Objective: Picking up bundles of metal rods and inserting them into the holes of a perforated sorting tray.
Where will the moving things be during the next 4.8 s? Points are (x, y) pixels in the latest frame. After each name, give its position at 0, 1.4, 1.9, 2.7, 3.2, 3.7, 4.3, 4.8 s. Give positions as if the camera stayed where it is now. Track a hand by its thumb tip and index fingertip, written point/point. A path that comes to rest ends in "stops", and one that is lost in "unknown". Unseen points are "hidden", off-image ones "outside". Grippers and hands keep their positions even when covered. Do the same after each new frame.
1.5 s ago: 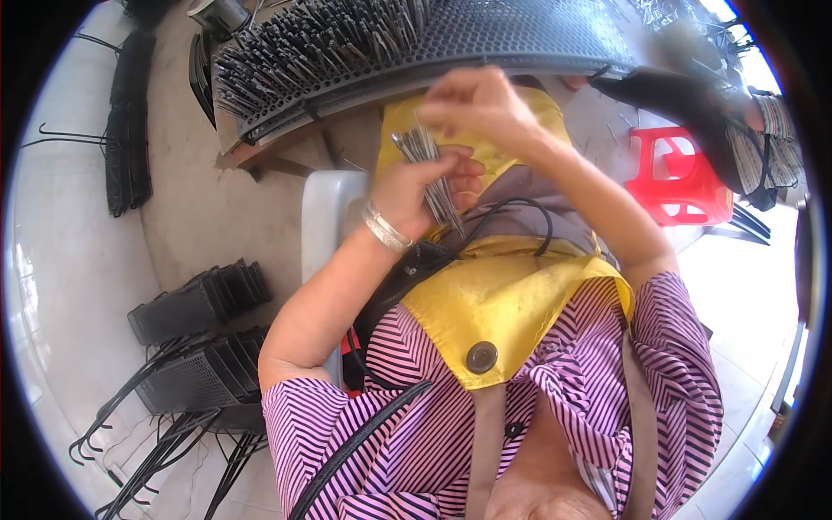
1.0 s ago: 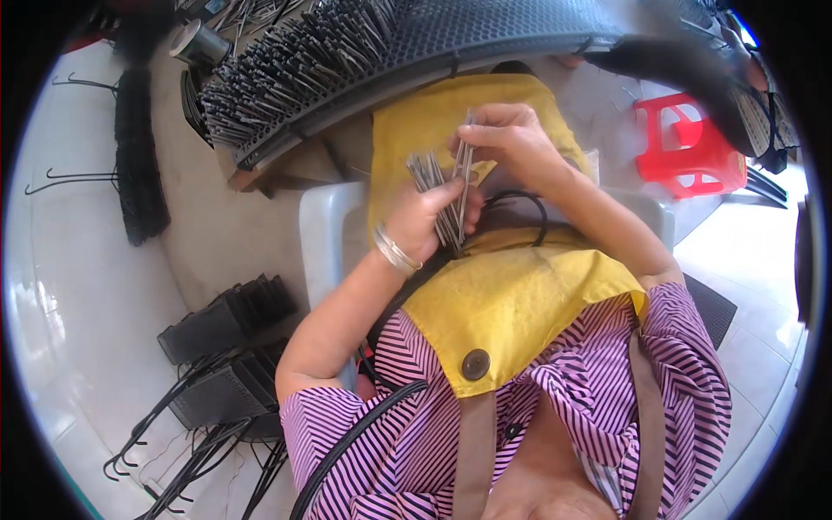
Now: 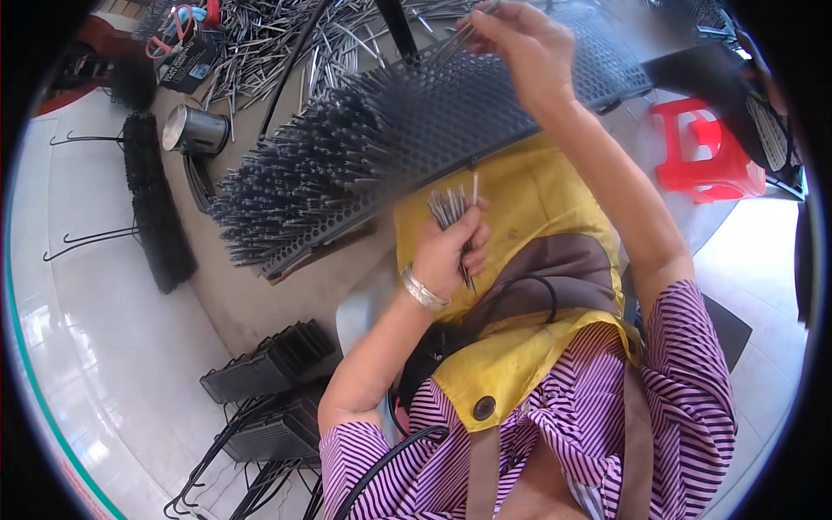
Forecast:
few metal rods: (455, 39) (412, 45) hidden hidden hidden hidden hidden hidden
few metal rods: hidden hidden hidden (491, 138) (425, 44) (407, 43) hidden hidden
left hand: (474, 209)/(484, 209) (462, 201)/(488, 193) (455, 189)/(483, 184) (468, 197)/(496, 196) (459, 194)/(493, 194) (461, 193)/(495, 194) (468, 195)/(500, 190) (469, 203)/(504, 201)
right hand: (479, 16)/(477, 15) (412, 37)/(411, 27) (418, 47)/(423, 36) (494, 117)/(490, 121) (441, 10)/(446, 18) (407, 32)/(407, 20) (398, 40)/(407, 41) (455, 182)/(463, 171)

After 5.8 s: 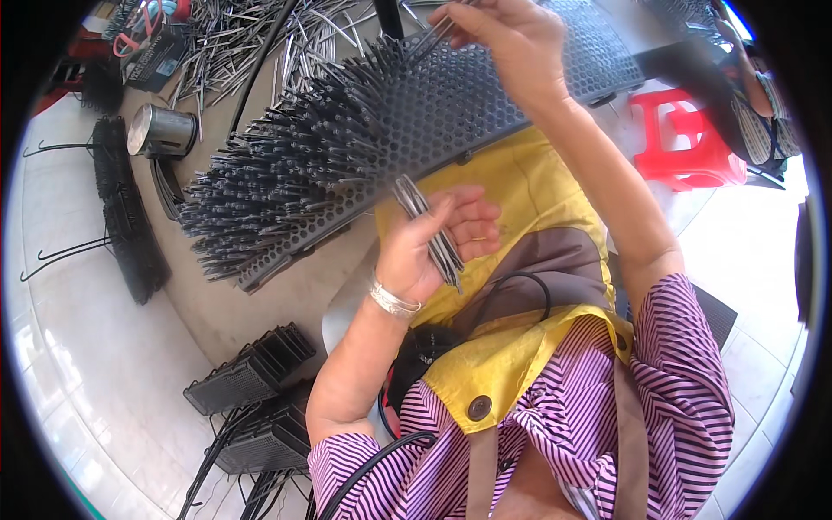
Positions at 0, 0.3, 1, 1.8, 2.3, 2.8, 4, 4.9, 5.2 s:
few metal rods: hidden hidden hidden hidden (465, 153) (454, 75) hidden hidden hidden
few metal rods: hidden hidden hidden hidden hidden (462, 160) hidden (470, 152) (476, 142)
left hand: (437, 197)/(477, 190) (438, 197)/(477, 190) (444, 199)/(482, 189) (460, 203)/(491, 196) (451, 202)/(473, 196) (450, 201)/(470, 198) unknown
right hand: (458, 6)/(451, 3) (433, 19)/(427, 13) (378, 41)/(406, 43) (439, 169)/(450, 179) (471, 107)/(466, 118) (495, 28)/(488, 30) (386, 45)/(401, 43) (474, 114)/(471, 120) (487, 92)/(478, 93)

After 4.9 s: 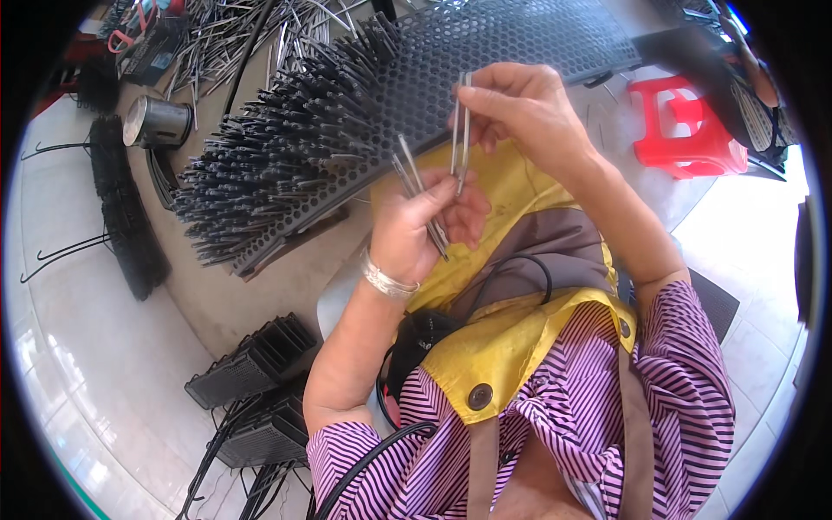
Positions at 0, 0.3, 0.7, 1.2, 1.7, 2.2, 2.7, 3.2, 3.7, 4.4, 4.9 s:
bundle of metal rods: (420, 198) (420, 199) (421, 200) (424, 201) (422, 199) (422, 194) (449, 183) (466, 131) (463, 133) (433, 32) (427, 31)
few metal rods: (462, 130) (467, 119) (414, 29) (411, 29) hidden hidden hidden hidden hidden hidden hidden
left hand: (443, 175)/(468, 174) (442, 175)/(470, 173) (434, 171)/(467, 167) (439, 175)/(470, 171) (437, 170)/(468, 168) (438, 174)/(471, 166) (471, 191)/(494, 190) (450, 174)/(479, 180) (458, 180)/(481, 200) (443, 166)/(476, 169) (439, 165)/(474, 168)
right hand: (464, 92)/(462, 99) (476, 69)/(468, 71) outside (414, 13)/(412, 6) (369, 22)/(389, 21) (406, 104)/(417, 95) (439, 157)/(443, 157) (471, 87)/(466, 91) (462, 109)/(458, 103) (453, 0)/outside (442, 2)/outside

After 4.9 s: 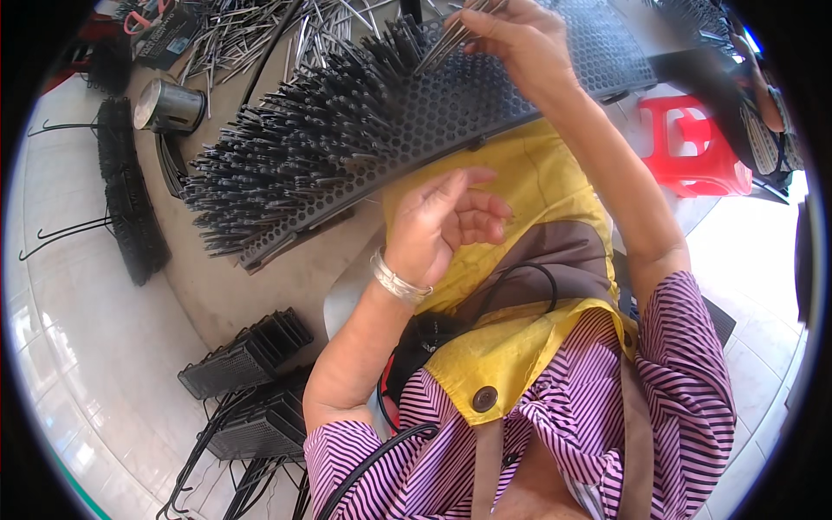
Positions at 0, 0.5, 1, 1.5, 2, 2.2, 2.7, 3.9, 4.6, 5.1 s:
bundle of metal rods: (451, 39) (420, 38) hidden hidden hidden hidden hidden hidden hidden hidden
left hand: (456, 171)/(488, 176) (450, 171)/(487, 177) (450, 171)/(486, 177) (456, 177)/(489, 181) (463, 179)/(491, 181) (469, 182)/(490, 183) (468, 180)/(489, 180) (467, 184)/(487, 182) (463, 186)/(482, 178) (460, 187)/(477, 177)
right hand: (468, 11)/(472, 9) (416, 37)/(423, 33) (405, 39)/(409, 27) (421, 44)/(413, 16) (432, 56)/(420, 33) (435, 35)/(436, 14) (395, 35)/(395, 17) (366, 36)/(333, 33) (362, 30)/(346, 23) (405, 61)/(399, 55)

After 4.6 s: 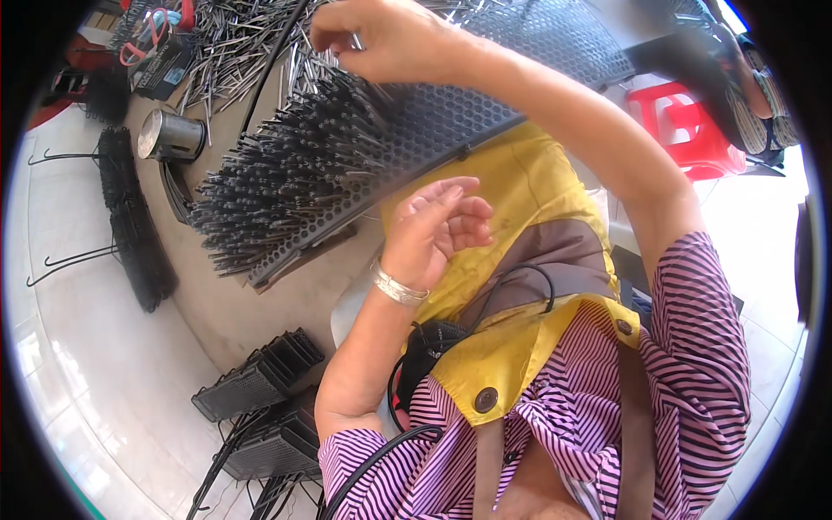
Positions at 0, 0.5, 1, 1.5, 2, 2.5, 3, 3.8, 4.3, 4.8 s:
left hand: (453, 191)/(472, 183) (451, 193)/(468, 182) (428, 227)/(459, 218) (216, 75)/(210, 56) (226, 72)/(241, 23) (247, 44)/(265, 9) (279, 23)/(283, 5) (346, 34)/(300, 2) (329, 47)/(295, 29) (314, 35)/(304, 1)
right hand: (347, 53)/(332, 47) (389, 78)/(383, 74) (525, 182)/(520, 172) (514, 171)/(514, 167) (526, 205)/(507, 188) (517, 217)/(495, 197) unknown

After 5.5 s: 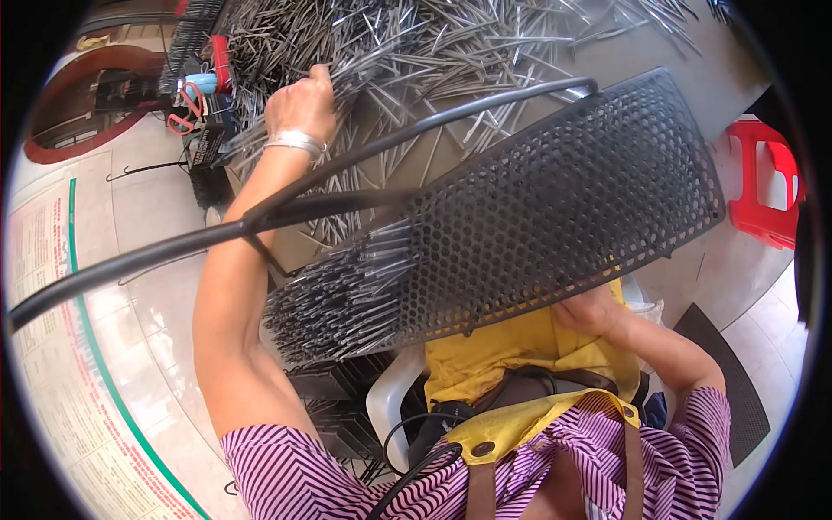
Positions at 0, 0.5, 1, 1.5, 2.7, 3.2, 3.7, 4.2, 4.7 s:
bundle of metal rods: (312, 99) (275, 99) (268, 100) (213, 124) (395, 397) (445, 372) (446, 361) (461, 365) (458, 374)
left hand: (313, 104)/(312, 87) (278, 89)/(279, 85) (282, 94)/(282, 80) (203, 92)/(204, 100) (410, 399)/(398, 376) (474, 380)/(463, 362) (475, 373)/(466, 351) (488, 395)/(483, 370) (482, 399)/(480, 370)
right hand: (561, 290)/(547, 274) (548, 284)/(539, 270) (545, 282)/(541, 275) (547, 275)/(546, 270) (488, 392)/(490, 366) (516, 354)/(523, 324) (515, 353)/(514, 336) (452, 281)/(453, 269) (409, 270)/(395, 275)

